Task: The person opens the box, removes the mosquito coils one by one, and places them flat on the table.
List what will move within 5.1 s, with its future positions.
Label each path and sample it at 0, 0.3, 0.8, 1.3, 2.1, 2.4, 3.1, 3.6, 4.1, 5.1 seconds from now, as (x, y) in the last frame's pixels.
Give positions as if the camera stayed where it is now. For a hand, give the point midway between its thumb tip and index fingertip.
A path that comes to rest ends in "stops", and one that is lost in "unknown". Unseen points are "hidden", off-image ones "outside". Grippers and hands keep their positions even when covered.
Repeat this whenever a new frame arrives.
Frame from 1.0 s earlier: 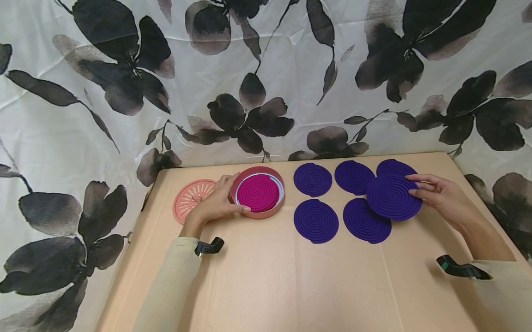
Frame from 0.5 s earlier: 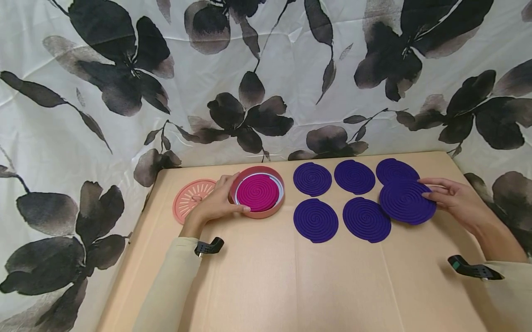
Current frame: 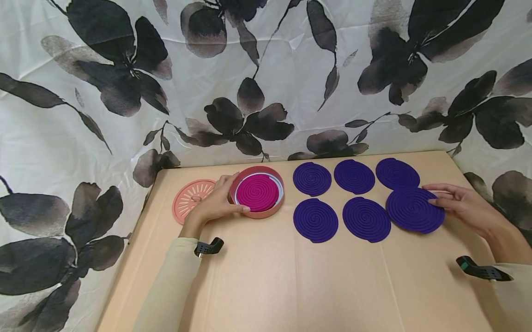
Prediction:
purple mosquito coil: (415, 210) (418, 211) (420, 222) (419, 222) (413, 220) stops
right hand: (428, 195) (431, 198) (431, 208) (435, 207) (411, 178) (393, 175) (350, 171) (324, 170) (297, 175) (265, 180)

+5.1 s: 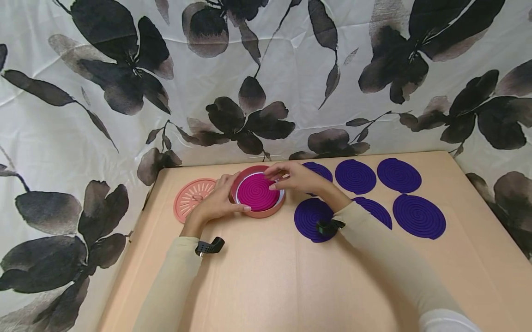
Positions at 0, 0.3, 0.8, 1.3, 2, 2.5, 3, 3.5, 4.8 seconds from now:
right hand: (266, 181) (260, 182) (251, 186) (247, 190) (255, 185) (254, 184) (257, 187) (256, 189) (265, 180)

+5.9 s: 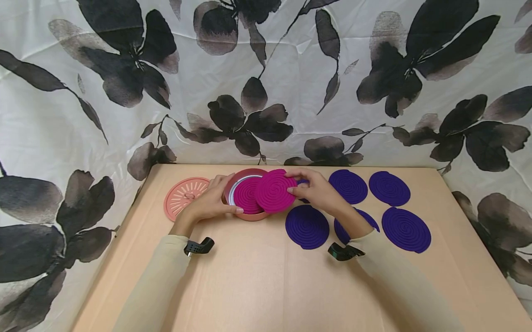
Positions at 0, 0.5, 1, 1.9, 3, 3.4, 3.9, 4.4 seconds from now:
magenta mosquito coil: (275, 191) (285, 194) (295, 200) (305, 213) (310, 237) (310, 247) (309, 263) (309, 275)
right hand: (285, 183) (295, 187) (305, 191) (318, 203) (321, 227) (320, 237) (318, 252) (322, 260)

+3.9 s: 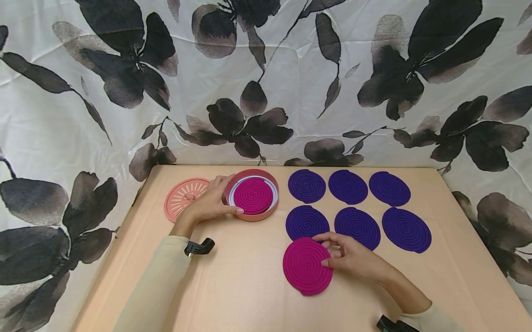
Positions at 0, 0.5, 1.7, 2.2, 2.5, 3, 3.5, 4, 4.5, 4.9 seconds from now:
magenta mosquito coil: (308, 267) (308, 278) (306, 283) stops
right hand: (317, 255) (321, 264) (316, 259) (313, 249) (304, 231) (289, 206) (270, 190) (256, 185) (247, 185) (245, 185)

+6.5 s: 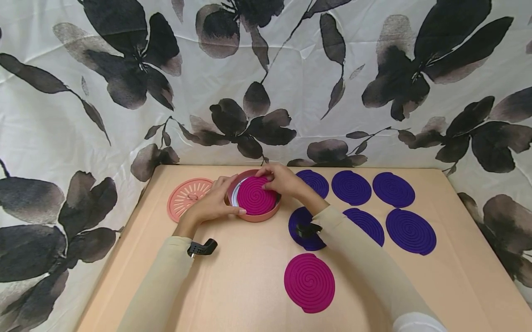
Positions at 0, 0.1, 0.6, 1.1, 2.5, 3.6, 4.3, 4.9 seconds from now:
magenta mosquito coil: (257, 196) (258, 195) (258, 196) (258, 196) (289, 200) (333, 232) (356, 243) (370, 276)
right hand: (258, 183) (260, 184) (263, 193) (264, 187) (301, 190) (346, 220) (366, 226) (375, 256)

